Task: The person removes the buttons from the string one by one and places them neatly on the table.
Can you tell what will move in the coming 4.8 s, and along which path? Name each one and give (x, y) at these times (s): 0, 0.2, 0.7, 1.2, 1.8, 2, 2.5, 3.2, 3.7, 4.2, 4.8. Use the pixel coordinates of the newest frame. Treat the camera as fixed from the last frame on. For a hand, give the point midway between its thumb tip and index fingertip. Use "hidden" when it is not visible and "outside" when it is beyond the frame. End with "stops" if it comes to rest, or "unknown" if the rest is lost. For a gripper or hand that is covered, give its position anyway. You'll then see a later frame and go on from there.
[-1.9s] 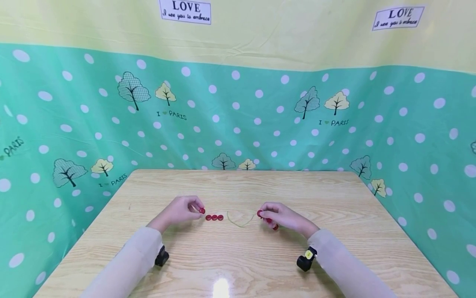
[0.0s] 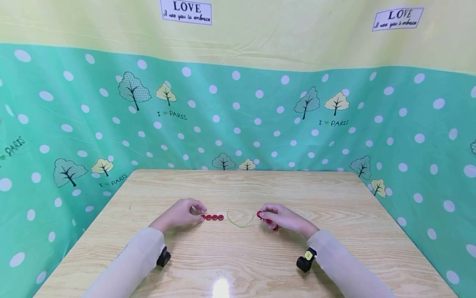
red button: (260, 214) (259, 214) (257, 214) (257, 214) (255, 215) (254, 215) (251, 209) (234, 198) (230, 198) (220, 195) (206, 194)
left hand: (201, 217) (206, 213) (226, 214) (245, 215) (254, 219) (254, 219) (249, 214) (233, 203) (228, 202) (219, 199) (204, 198)

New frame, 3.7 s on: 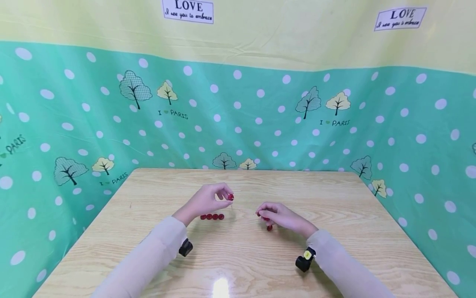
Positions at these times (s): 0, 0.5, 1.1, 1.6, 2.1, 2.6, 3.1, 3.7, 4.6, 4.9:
red button: (231, 197) (221, 195) (207, 194) (200, 196) (198, 205) (198, 215) stops
left hand: (229, 201) (220, 199) (205, 198) (199, 200) (195, 209) (195, 218) (194, 219) (195, 219) (199, 211) (206, 208)

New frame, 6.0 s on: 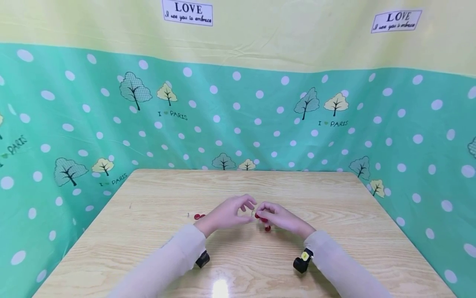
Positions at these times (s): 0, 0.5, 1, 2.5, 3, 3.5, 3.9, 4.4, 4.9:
red button: (257, 215) (257, 213) (257, 211) (250, 211) (231, 206) (217, 204) (211, 207) (202, 204) (191, 203)
left hand: (252, 214) (257, 211) (255, 206) (250, 215) (231, 210) (217, 208) (210, 210) (200, 207) (189, 207)

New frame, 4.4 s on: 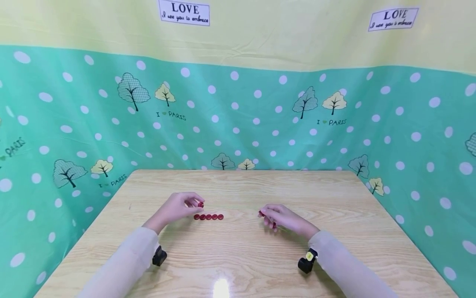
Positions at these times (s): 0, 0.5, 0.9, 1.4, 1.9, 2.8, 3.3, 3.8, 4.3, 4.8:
red button: (201, 204) (190, 203) (187, 211) (189, 215) stops
left hand: (199, 207) (188, 207) (185, 215) (188, 220) (188, 220) (191, 214) (206, 210) (227, 213) (246, 216) (254, 219)

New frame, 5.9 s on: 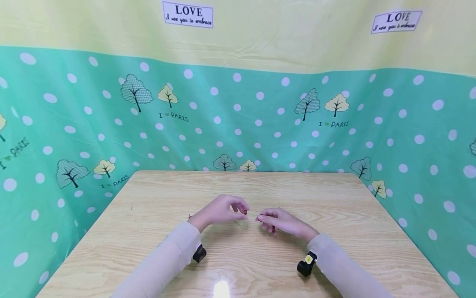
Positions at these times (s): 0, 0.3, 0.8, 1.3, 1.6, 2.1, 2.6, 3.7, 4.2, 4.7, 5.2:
red button: (245, 212) (240, 210) (233, 210) (224, 207) (218, 205) (208, 207) (201, 208) (187, 213) (185, 216) (186, 217) hidden
left hand: (244, 215) (239, 214) (231, 213) (222, 211) (216, 211) (206, 210) (198, 212) (184, 217) (183, 220) (183, 220) (186, 217)

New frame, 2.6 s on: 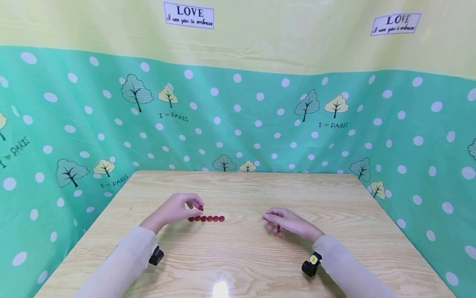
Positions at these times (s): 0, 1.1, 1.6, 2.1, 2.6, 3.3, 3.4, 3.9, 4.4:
red button: (201, 208) (187, 213) (185, 216) (186, 217) hidden hidden hidden (185, 218) (185, 218)
left hand: (198, 212) (184, 217) (183, 220) (183, 220) (186, 217) (204, 218) (208, 219) (232, 220) (254, 220)

